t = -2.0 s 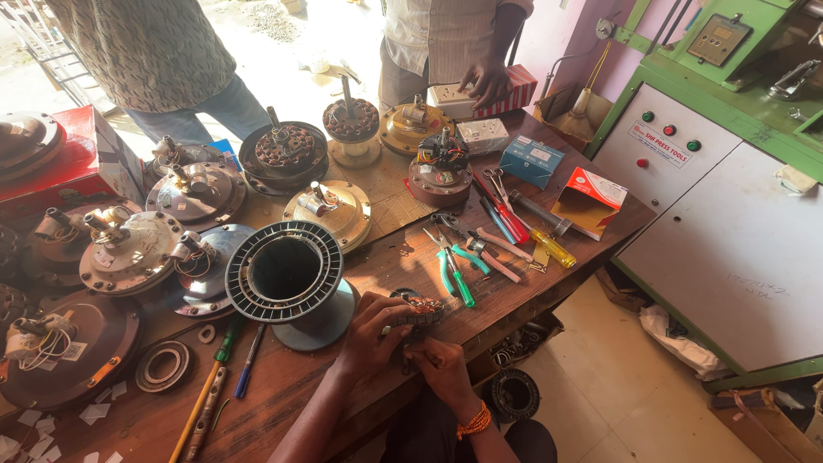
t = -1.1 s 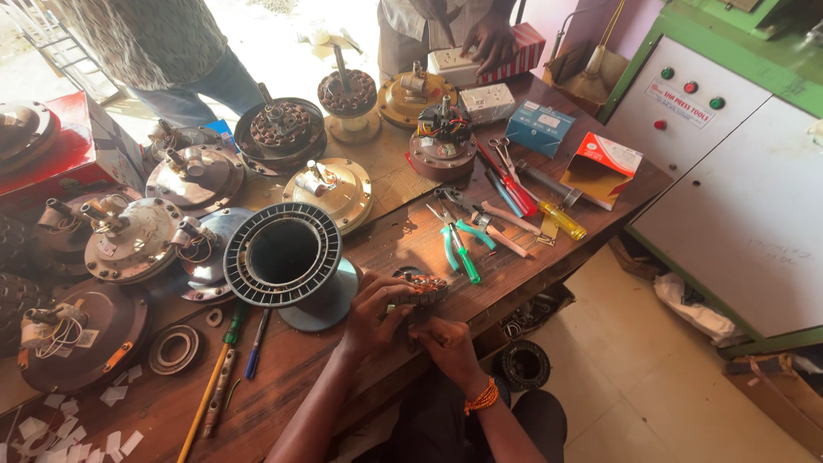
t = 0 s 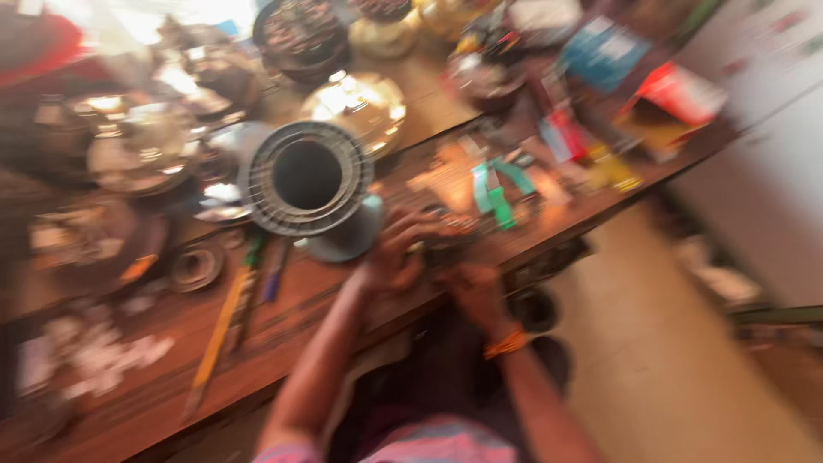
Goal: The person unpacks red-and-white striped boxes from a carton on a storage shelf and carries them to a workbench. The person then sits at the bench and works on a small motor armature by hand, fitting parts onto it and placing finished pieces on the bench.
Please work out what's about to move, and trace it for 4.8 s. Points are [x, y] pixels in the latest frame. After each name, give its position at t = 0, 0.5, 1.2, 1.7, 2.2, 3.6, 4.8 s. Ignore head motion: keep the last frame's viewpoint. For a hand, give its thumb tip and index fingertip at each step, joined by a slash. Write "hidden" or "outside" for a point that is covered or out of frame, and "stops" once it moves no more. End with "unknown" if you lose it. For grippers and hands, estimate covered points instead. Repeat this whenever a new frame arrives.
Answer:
left hand: [416, 256]/[440, 229] [424, 262]/[440, 232] [419, 262]/[427, 256] [435, 267]/[432, 261] [441, 251]/[433, 256] [438, 260]/[455, 250] [446, 253]/[439, 242]
right hand: [443, 276]/[444, 274] [441, 279]/[439, 276] [427, 282]/[427, 277] [458, 279]/[458, 274] [445, 219]/[447, 214] [444, 272]/[446, 267] [459, 207]/[461, 205]

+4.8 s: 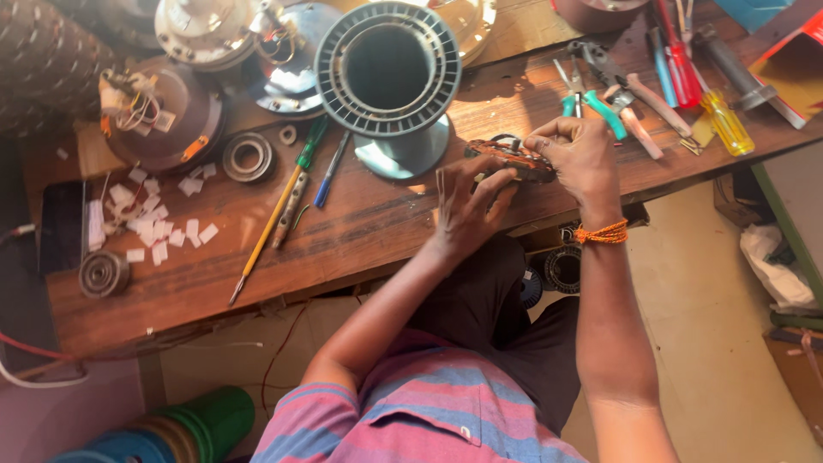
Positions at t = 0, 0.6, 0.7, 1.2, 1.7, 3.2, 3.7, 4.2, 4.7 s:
left hand: [508, 186]/[506, 171] [503, 187]/[537, 159] [505, 187]/[538, 159] [494, 197]/[507, 191] [498, 203]/[500, 197] [507, 186]/[540, 161] [504, 179]/[540, 156] [485, 201]/[504, 190] [498, 189]/[496, 184]
right hand: [532, 139]/[534, 137] [529, 192]/[531, 188] [523, 194]/[526, 189] [509, 216]/[514, 213] [527, 207]/[532, 202] [528, 192]/[530, 186] [504, 195]/[505, 195] [499, 229]/[504, 228] [530, 172]/[536, 169]

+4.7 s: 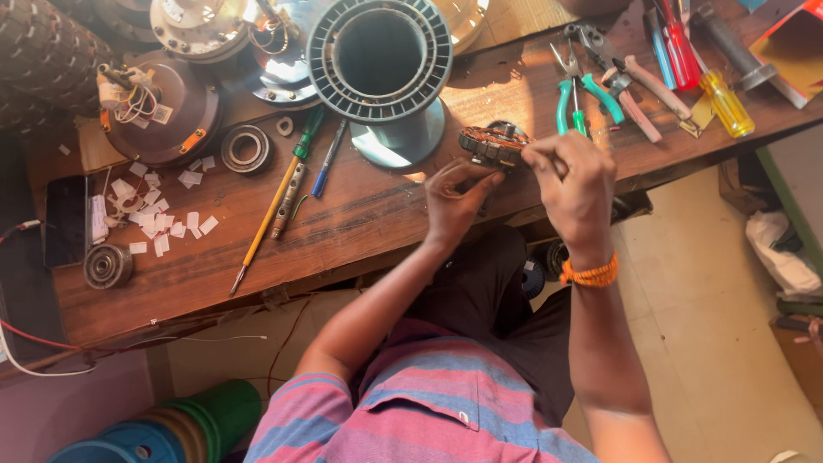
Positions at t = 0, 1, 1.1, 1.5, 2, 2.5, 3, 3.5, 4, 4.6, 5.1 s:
small motor armature with copper windings: [495, 145] [519, 137] [516, 147] [510, 154] [517, 155] [510, 148] [507, 145] [509, 141] [516, 155] [510, 148] [497, 144]
left hand: [497, 176]/[494, 171] [510, 169]/[523, 140] [507, 176]/[530, 135] [503, 171]/[533, 120] [508, 174]/[543, 146] [491, 188]/[506, 180] [505, 168]/[500, 171] [513, 173]/[514, 149] [511, 174]/[544, 139] [496, 193]/[511, 177] [502, 166]/[495, 171]
right hand: [529, 156]/[534, 153] [529, 120]/[529, 118] [537, 126]/[537, 126] [531, 172]/[535, 168] [511, 187]/[515, 185] [517, 209]/[522, 204] [524, 139]/[525, 133] [525, 123]/[527, 120] [527, 182]/[532, 180] [518, 211]/[526, 210] [514, 130]/[517, 123]

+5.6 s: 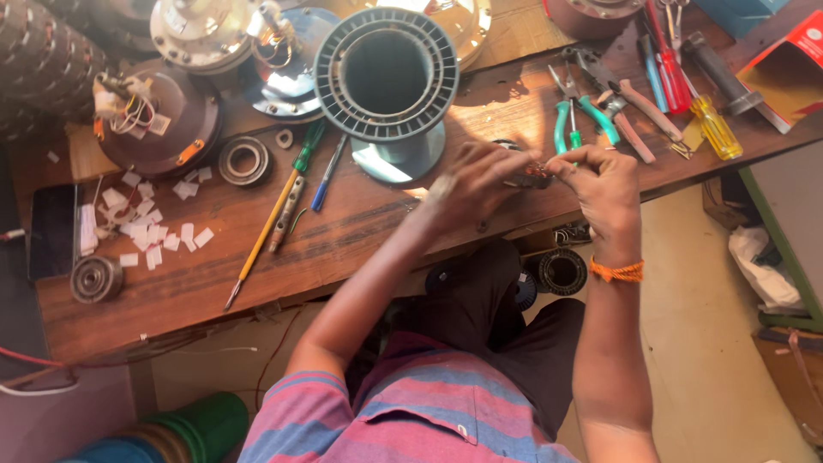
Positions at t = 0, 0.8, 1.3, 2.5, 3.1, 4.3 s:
small motor armature with copper windings: [514, 167] [512, 174] [510, 167] [499, 163] stops
left hand: [513, 191]/[531, 150] [507, 184]/[518, 154] [497, 180]/[524, 149] [450, 149]/[459, 134] [462, 136]/[472, 142] [462, 132]/[473, 142]
right hand: [548, 165]/[550, 163] [511, 201]/[513, 196] [501, 191]/[503, 194] [493, 201]/[494, 197] [492, 197]/[494, 193] [495, 204]/[497, 196]

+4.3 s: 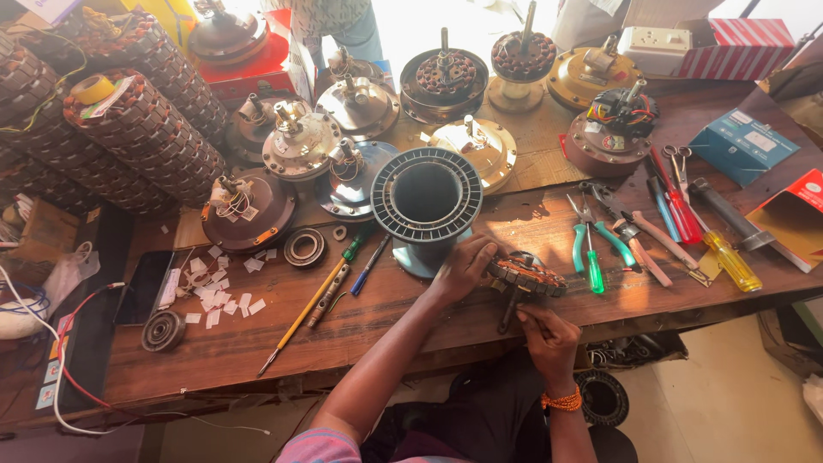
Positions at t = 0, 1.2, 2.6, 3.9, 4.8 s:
left hand: [492, 246]/[502, 254] [503, 326]/[526, 307] [520, 316]/[529, 307] [532, 302]/[544, 250] [506, 306]/[540, 300]
right hand: [521, 313]/[522, 306] [528, 331]/[529, 325] [559, 343]/[557, 334] [564, 293]/[568, 292] [521, 317]/[523, 316]

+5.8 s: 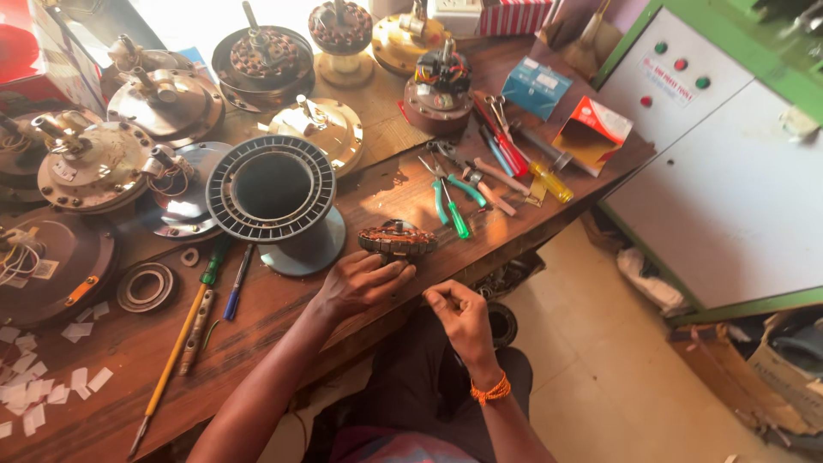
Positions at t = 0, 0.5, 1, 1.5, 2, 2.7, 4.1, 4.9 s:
left hand: [392, 278]/[409, 269] [392, 281]/[407, 271] [399, 293]/[406, 271] [400, 265]/[394, 258] [405, 263]/[398, 261] [406, 266]/[405, 229] [399, 280]/[410, 270] [395, 286]/[411, 268]
right hand: [431, 293]/[427, 296] [432, 296]/[428, 299] [439, 299]/[435, 296] [418, 262]/[420, 257] [411, 234]/[417, 232] [430, 222]/[435, 219] [447, 304]/[449, 301] [463, 305]/[461, 308]

